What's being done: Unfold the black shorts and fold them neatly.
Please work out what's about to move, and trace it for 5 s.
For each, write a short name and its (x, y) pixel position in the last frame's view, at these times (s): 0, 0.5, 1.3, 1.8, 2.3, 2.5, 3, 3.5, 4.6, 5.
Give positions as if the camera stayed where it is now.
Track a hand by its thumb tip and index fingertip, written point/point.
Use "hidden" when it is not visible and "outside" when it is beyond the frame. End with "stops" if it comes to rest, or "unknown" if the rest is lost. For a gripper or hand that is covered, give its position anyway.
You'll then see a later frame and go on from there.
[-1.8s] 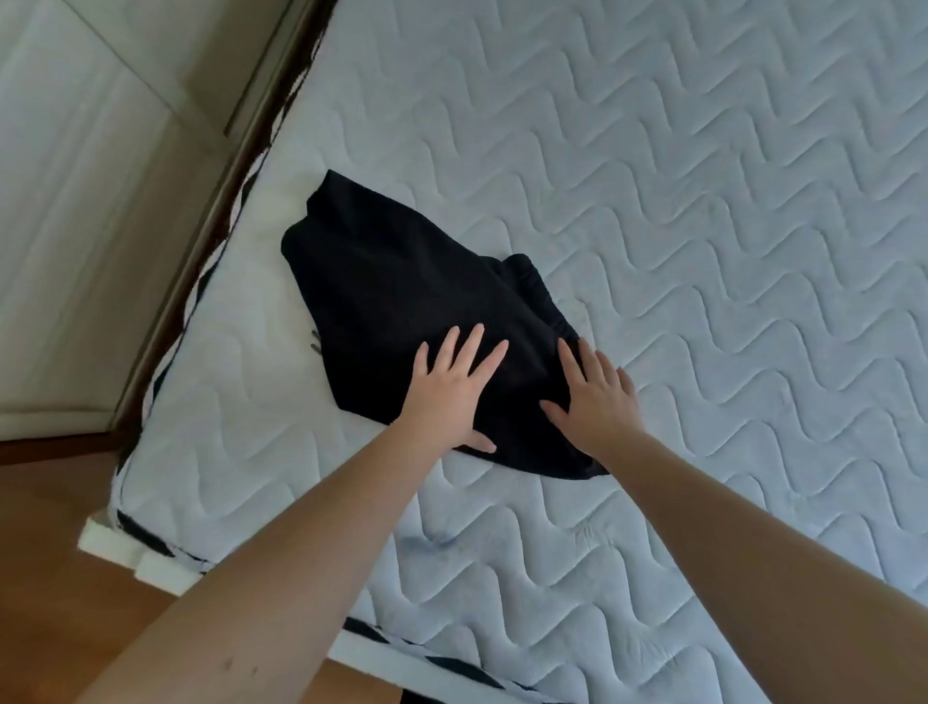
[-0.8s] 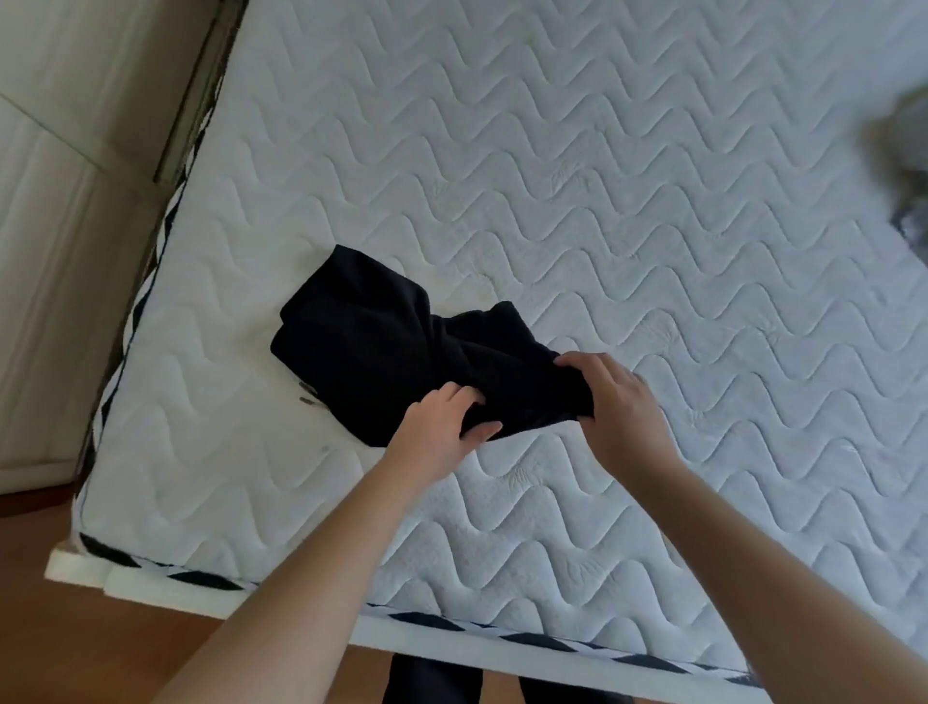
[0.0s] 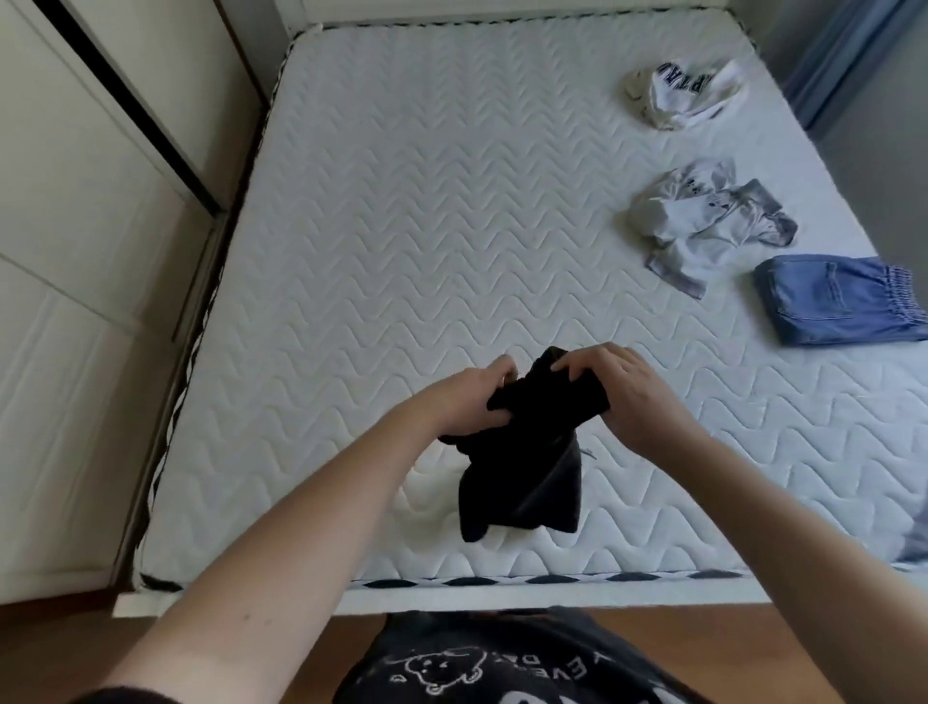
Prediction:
black shorts: (525, 447) (594, 428) (547, 392) (583, 338) (656, 349) (702, 354) (740, 345) (744, 317) (759, 312) (754, 317)
left hand: (507, 415)/(509, 390) (546, 357)/(561, 352) (492, 338)/(487, 287) (484, 226)/(496, 217) (564, 188)/(590, 176) (635, 193)/(663, 177) (848, 233)/(831, 210) (660, 270)/(621, 269) (645, 151)/(684, 155) (601, 140)/(620, 143)
right hand: (599, 392)/(571, 373) (660, 414)/(644, 360) (718, 309)/(754, 318) (808, 246)/(803, 228) (875, 237)/outside (916, 243)/(926, 248) (769, 318)/(759, 306) (876, 181)/(872, 190) (918, 226)/outside (922, 258)/outside

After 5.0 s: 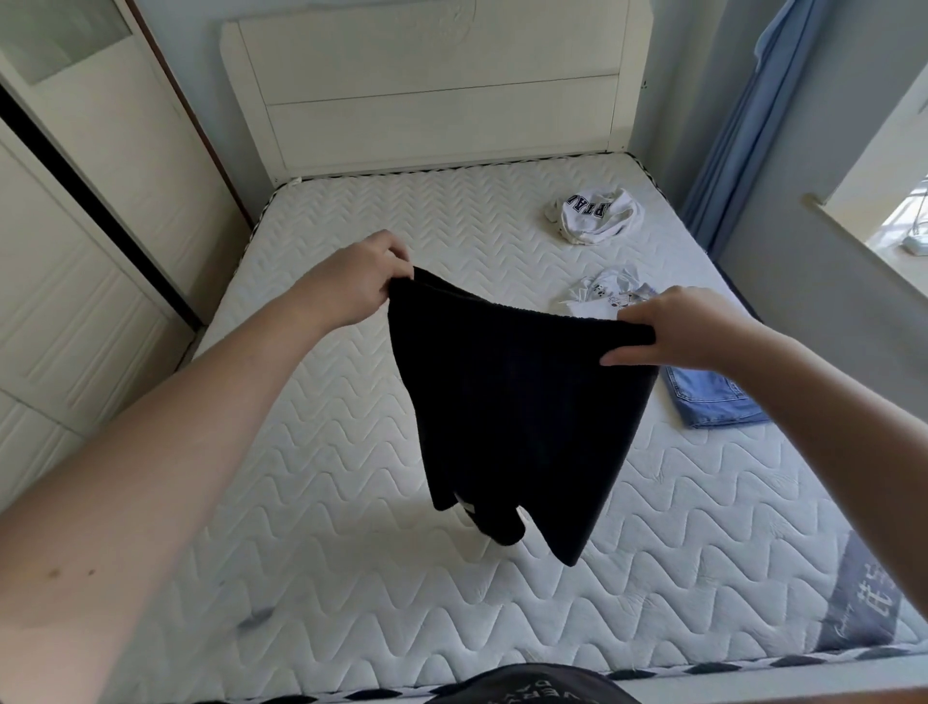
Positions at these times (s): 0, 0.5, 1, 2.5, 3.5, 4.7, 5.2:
black shorts: (515, 409) (497, 389) (505, 374) (456, 393) (516, 305) (531, 469) (531, 504)
left hand: (386, 285)/(405, 286) (404, 323)/(384, 290) (394, 260)/(415, 259) (361, 311)/(330, 297) (425, 213)/(413, 199) (470, 565)/(465, 555) (492, 617)/(485, 610)
right hand: (608, 360)/(642, 343) (619, 383)/(625, 362) (605, 287)/(660, 297) (573, 336)/(612, 338) (619, 231)/(630, 220) (609, 554)/(606, 546) (651, 611)/(619, 607)

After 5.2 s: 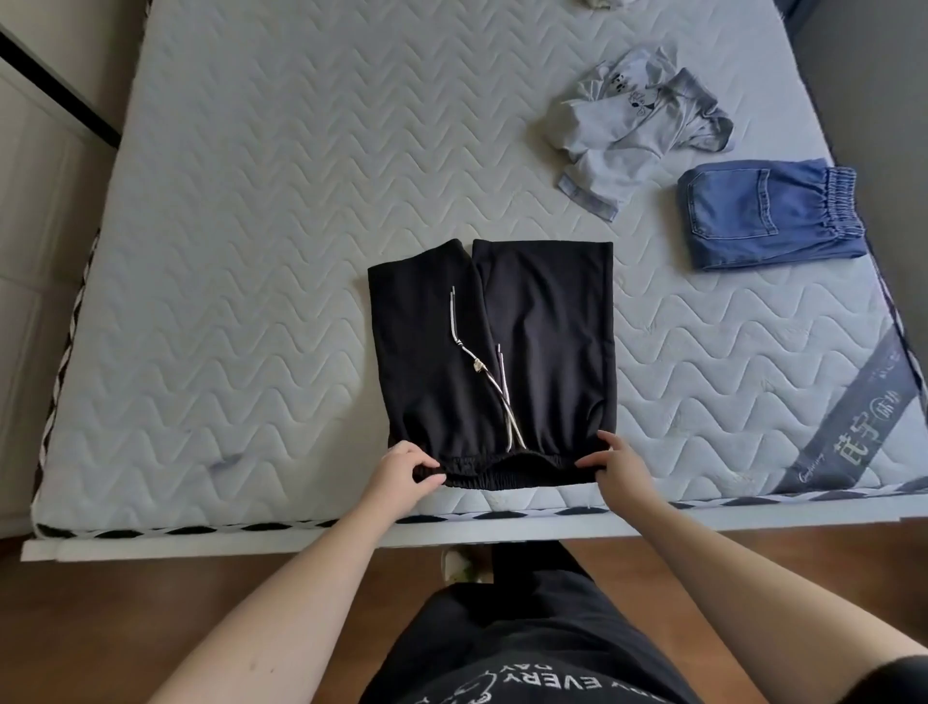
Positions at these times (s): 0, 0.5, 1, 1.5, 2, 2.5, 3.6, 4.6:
black shorts: (493, 363) (481, 392) (467, 372) (461, 376) (473, 383) (471, 395) (422, 456) (625, 285)
left hand: (441, 475)/(437, 467) (364, 516)/(382, 502) (400, 479)/(423, 481) (445, 456)/(472, 397) (461, 418)/(458, 386) (475, 457)/(478, 413) (411, 384)/(387, 349) (571, 156)/(609, 77)
right hand: (610, 470)/(578, 464) (586, 517)/(551, 498) (546, 494)/(509, 470) (505, 452)/(490, 432) (508, 431)/(506, 434) (479, 462)/(478, 455) (511, 427)/(520, 370) (658, 130)/outside

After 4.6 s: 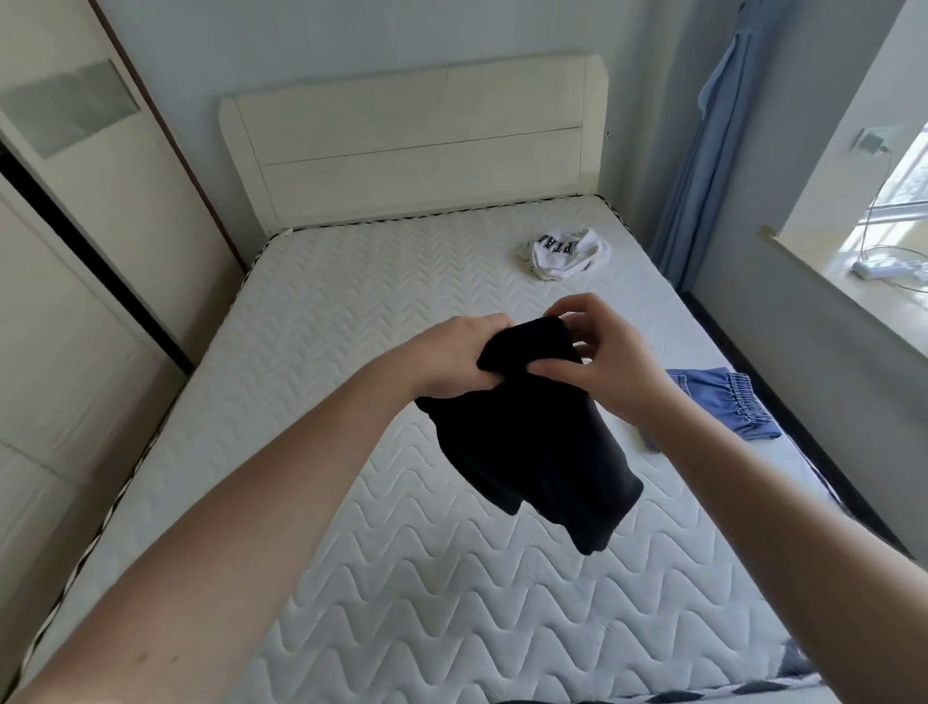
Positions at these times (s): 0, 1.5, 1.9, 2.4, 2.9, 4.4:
black shorts: (534, 433) (552, 459) (587, 521) (491, 583) (409, 577) (444, 580)
left hand: (502, 375)/(515, 345) (466, 437)/(452, 418) (487, 528)/(479, 513) (395, 622)/(380, 615) (296, 592)/(285, 594) (474, 522)/(479, 497)
right hand: (528, 367)/(546, 318) (665, 460)/(656, 431) (689, 458)/(689, 449) (562, 498)/(552, 501) (447, 488)/(445, 489) (513, 519)/(524, 515)

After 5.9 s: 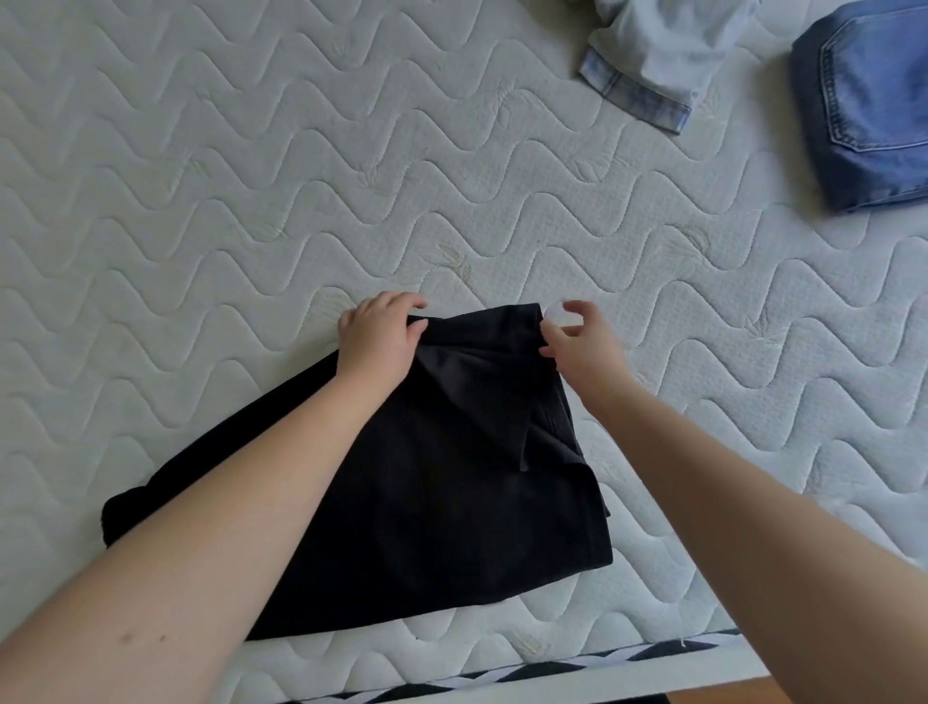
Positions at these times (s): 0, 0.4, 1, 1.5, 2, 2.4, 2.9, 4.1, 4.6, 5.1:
black shorts: (406, 486) (408, 483) (405, 482) (406, 481) (400, 480) (401, 477) (404, 479) (393, 476) (381, 507) (350, 496)
left hand: (420, 318)/(419, 303) (395, 318)/(401, 307) (399, 320)/(401, 300) (399, 320)/(401, 301) (387, 283)/(388, 281) (423, 345)/(424, 327) (426, 319)/(420, 319) (383, 313)/(377, 308) (384, 398)/(387, 377) (421, 518)/(422, 496)
right hand: (546, 319)/(558, 309) (527, 306)/(537, 288) (520, 327)/(531, 303) (509, 322)/(530, 293) (562, 284)/(565, 281) (507, 372)/(517, 351) (505, 367)/(523, 372) (506, 315)/(518, 299) (531, 371)/(519, 359) (572, 470)/(540, 445)

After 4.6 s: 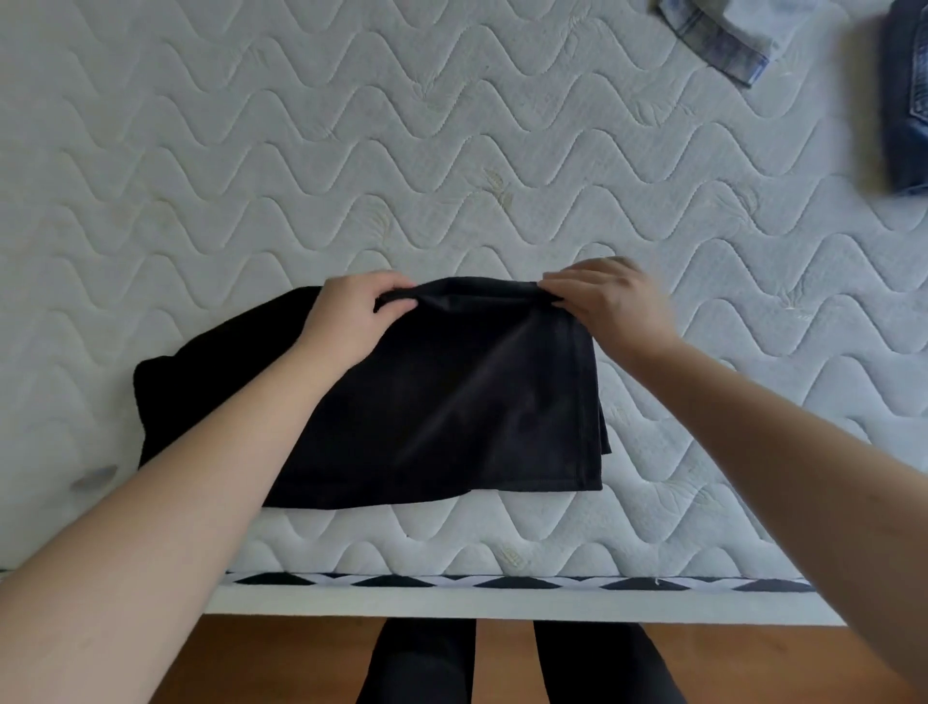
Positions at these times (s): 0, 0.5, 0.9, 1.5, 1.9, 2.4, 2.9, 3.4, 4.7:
black shorts: (394, 404) (365, 395) (367, 405) (444, 434) (449, 417) (440, 432) (449, 433) (377, 395) (357, 410)
left hand: (412, 303)/(417, 285) (429, 427)/(432, 407) (518, 365)/(524, 351) (570, 361)/(574, 336) (576, 340)/(573, 319) (568, 355)/(561, 315) (562, 336)/(572, 306) (476, 345)/(478, 307) (438, 418)/(436, 373)
right hand: (558, 298)/(548, 285) (579, 406)/(553, 377) (600, 408)/(601, 392) (591, 435)/(606, 453) (619, 437)/(618, 448) (574, 453)/(600, 463) (588, 426)/(611, 418) (565, 344)/(596, 331) (520, 351)/(518, 317)

